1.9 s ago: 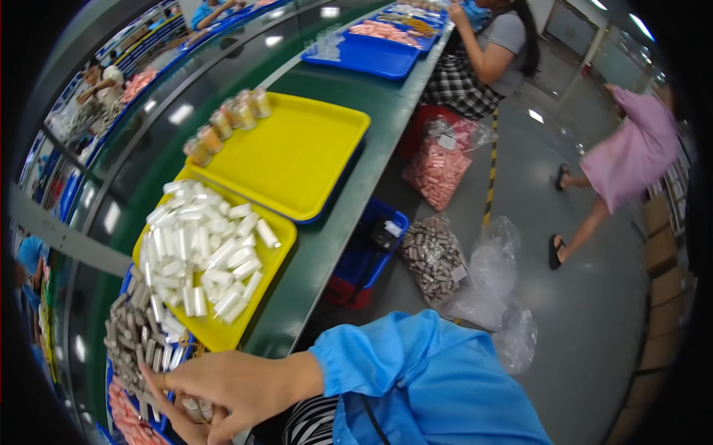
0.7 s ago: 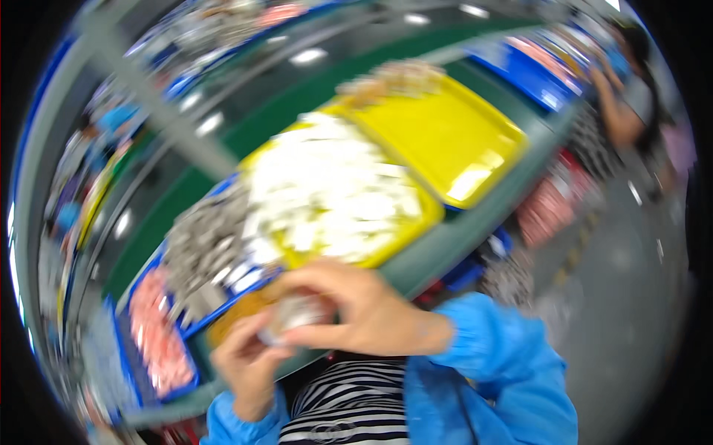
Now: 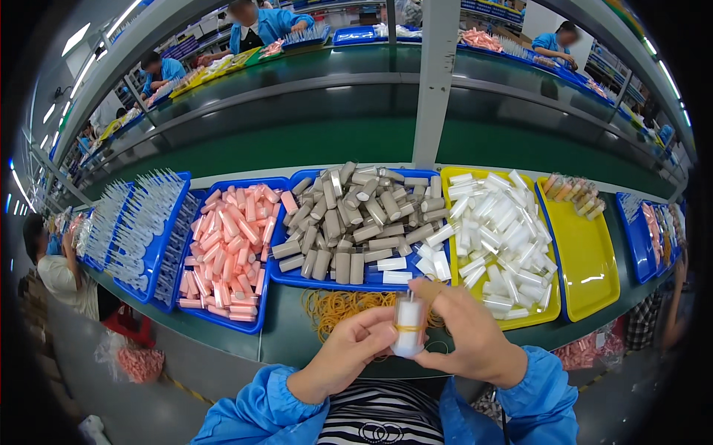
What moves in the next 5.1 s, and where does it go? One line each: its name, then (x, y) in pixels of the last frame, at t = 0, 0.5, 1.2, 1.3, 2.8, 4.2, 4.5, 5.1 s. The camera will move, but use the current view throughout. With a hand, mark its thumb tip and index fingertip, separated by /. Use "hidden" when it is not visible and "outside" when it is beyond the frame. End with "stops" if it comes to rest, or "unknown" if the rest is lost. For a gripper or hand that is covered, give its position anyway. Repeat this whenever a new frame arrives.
rubber-banded bundle of three cosmetic tubes: (409, 325) (414, 324) (585, 200) (586, 202) hidden hidden hidden hidden
three-wand applicator base: hidden hidden hidden hidden hidden hidden (185, 239) (398, 358)
white cosmetic tube: hidden hidden hidden hidden hidden hidden (487, 292) (441, 292)
left hand: (393, 329)/(409, 314) (406, 348)/(405, 312) (371, 332)/(375, 316) (367, 332)/(371, 316) (192, 293)/(191, 287) (127, 222)/(125, 210) (181, 260)/(177, 244) (390, 369)/(394, 347)
right hand: (418, 348)/(418, 295) (423, 347)/(429, 293) (576, 203)/(582, 197) (576, 204)/(581, 196) (498, 275)/(485, 261) (472, 317)/(474, 305) (483, 294)/(489, 269) (441, 270)/(432, 260)

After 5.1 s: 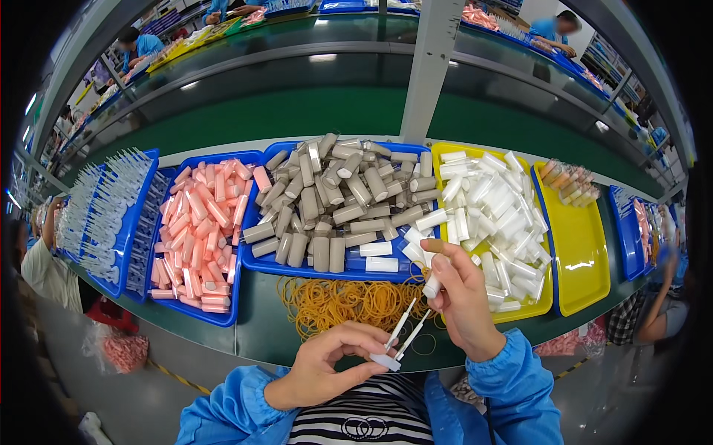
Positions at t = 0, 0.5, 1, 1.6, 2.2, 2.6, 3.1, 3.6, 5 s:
three-wand applicator base: (388, 357) (381, 354) (381, 357) (307, 308) (345, 320) (370, 346) (357, 341) (290, 321) (366, 340)
white cosmetic tube: (435, 283) (436, 289) (407, 331) (312, 281) (347, 288) (376, 318) (368, 304) (273, 300) (356, 312)
gray cosmetic tube: hidden hidden hidden hidden (380, 302) (407, 269) (380, 320) (287, 297) (376, 318)
left hand: (378, 368)/(383, 346) (374, 362)/(370, 340) (376, 357)/(368, 343) (308, 316)/(291, 305) (346, 328)/(347, 316) (363, 355)/(374, 344) (358, 342)/(341, 326) (295, 327)/(283, 318) (357, 353)/(381, 342)
right hand: (436, 259)/(424, 246) (433, 270)/(422, 250) (393, 335)/(401, 287) (354, 258)/(341, 246) (381, 307)/(376, 284) (411, 255)/(406, 234) (378, 323)/(383, 279) (278, 227)/(257, 214) (398, 249)/(388, 235)

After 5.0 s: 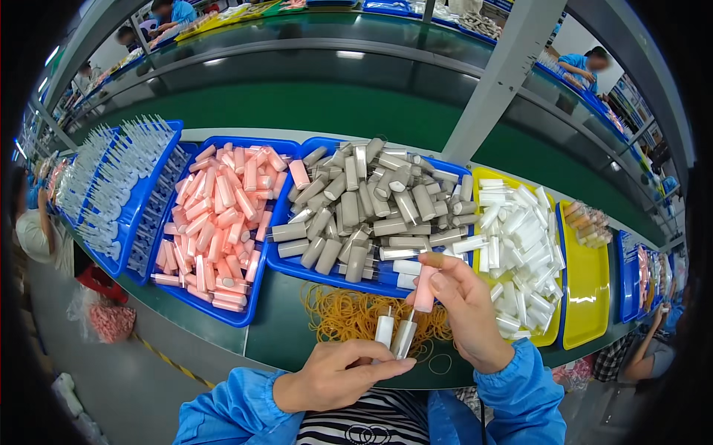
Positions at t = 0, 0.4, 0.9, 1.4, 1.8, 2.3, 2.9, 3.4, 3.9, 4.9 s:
three-wand applicator base: (392, 358) (390, 359) (389, 357) (393, 373) (396, 382) (396, 401) (325, 324) (368, 321) hidden hidden
white cosmetic tube: (384, 330) (386, 329) (386, 325) (381, 340) (389, 354) (387, 374) (328, 319) (375, 308) (359, 327) hidden
pink cosmetic tube: (426, 288) (417, 305) (417, 318) (414, 346) hidden hidden hidden hidden (376, 332) hidden
left hand: (378, 370)/(410, 363) (379, 367)/(408, 360) (372, 363)/(386, 355) (398, 365)/(390, 314) (412, 359)/(418, 349) (402, 384)/(417, 373) (357, 338)/(359, 312) (414, 320)/(414, 304) (388, 347)/(378, 317) (409, 354)/(424, 282)
right hand: (435, 273)/(423, 256) (421, 304)/(416, 277) (411, 331)/(421, 295) (413, 353)/(414, 323) (393, 383)/(398, 336) (390, 405)/(395, 355) (441, 291)/(445, 287) (437, 327)/(430, 297) (426, 354)/(435, 314) (407, 356)/(417, 342)

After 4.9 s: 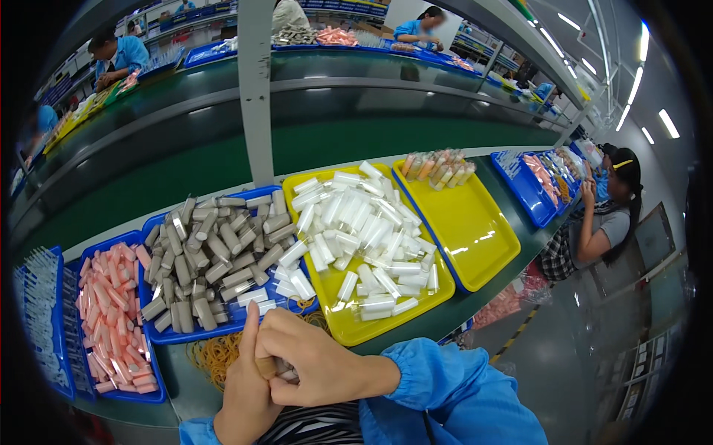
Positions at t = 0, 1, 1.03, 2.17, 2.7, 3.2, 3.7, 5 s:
three-wand applicator base: hidden (289, 383) (289, 382) (268, 337) hidden hidden hidden hidden
white cosmetic tube: hidden (297, 355) (296, 354) (279, 356) hidden hidden hidden hidden
gray cosmetic tube: hidden (282, 355) (281, 354) (265, 353) hidden hidden hidden hidden
yellow rubber band: hidden (289, 354) (288, 353) (266, 349) hidden hidden hidden hidden
left hand: (289, 373)/(250, 307) (297, 387)/(270, 333) (296, 386)/(269, 332) (280, 376)/(263, 322) (242, 358)/(221, 321) (208, 357)/(197, 336) (62, 321)/(61, 317) (51, 320)/(45, 313)
right hand: (273, 377)/(266, 362) (308, 378)/(277, 324) (304, 377)/(275, 323) (292, 377)/(276, 351) (472, 180)/(485, 172) (451, 169)/(446, 157) (454, 188)/(456, 177) (365, 271)/(363, 239)

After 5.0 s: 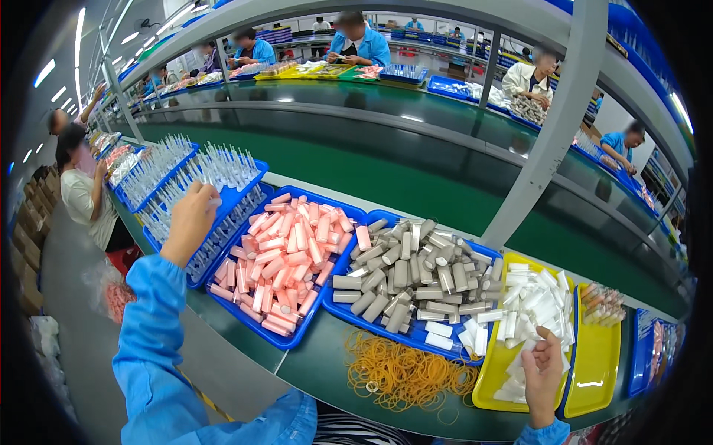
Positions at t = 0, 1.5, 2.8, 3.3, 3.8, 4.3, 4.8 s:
three-wand applicator base: (212, 198) (396, 388) (416, 398) (398, 393) (348, 362) (352, 365) (397, 396)
white cosmetic tube: (531, 344) (415, 368) (429, 378) (424, 366) (334, 341) (341, 341) (396, 370)
gray cosmetic tube: hidden hidden (458, 343) (421, 381) (351, 341) (359, 344) (412, 380)
pink cosmetic tube: (363, 238) (363, 238) (363, 238) (363, 238) (364, 236) (379, 257) (431, 344)
left hand: (214, 206)/(213, 197) (390, 390)/(391, 379) (400, 404)/(425, 396) (397, 398)/(394, 378) (350, 369)/(346, 357) (352, 375)/(360, 365) (383, 402)/(409, 397)
right hand: (526, 355)/(540, 331) (450, 351)/(454, 331) (467, 339)/(467, 317) (423, 388)/(436, 353) (367, 241)/(368, 223) (379, 262)/(375, 238) (444, 333)/(433, 311)

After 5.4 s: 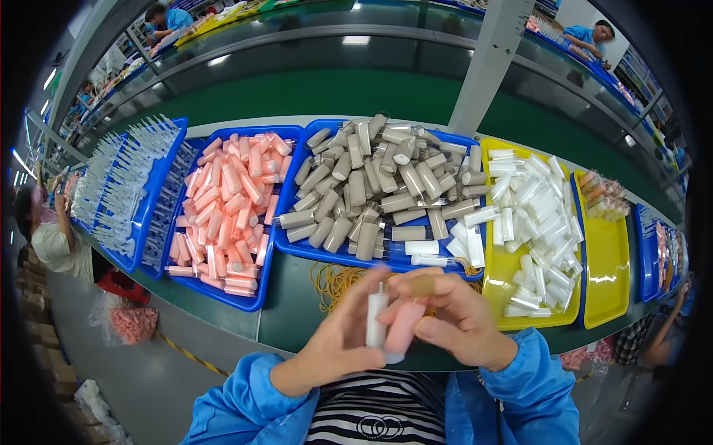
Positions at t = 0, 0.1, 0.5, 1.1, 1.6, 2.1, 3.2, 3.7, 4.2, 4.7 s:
white cosmetic tube: (377, 318) (376, 322) (400, 332) (381, 322) (407, 339) (397, 317) (342, 275) (402, 330) (401, 333) (405, 337)
pink cosmetic tube: (404, 326) (396, 326) (417, 338) (398, 320) (422, 327) (413, 311) (360, 263) (424, 324) (418, 335) (425, 336)
yellow rubber band: hidden hidden hidden (456, 344) (458, 348) (461, 329) hidden hidden hidden hidden
left hand: (400, 350)/(398, 299) (403, 344)/(414, 313) (409, 324)/(429, 327) (419, 341)/(417, 334) (438, 355)/(436, 325) (436, 327)/(435, 308) (385, 280)/(371, 249) (437, 349)/(446, 306) (427, 349)/(426, 351) (430, 354)/(432, 345)
right hand: (415, 326)/(396, 290) (409, 331)/(395, 295) (413, 354)/(415, 298) (468, 368)/(468, 344) (471, 352)/(477, 340) (474, 319)/(481, 293) (579, 288)/(549, 246) (457, 323)/(455, 277) (429, 322)/(429, 308) (432, 315)/(433, 304)

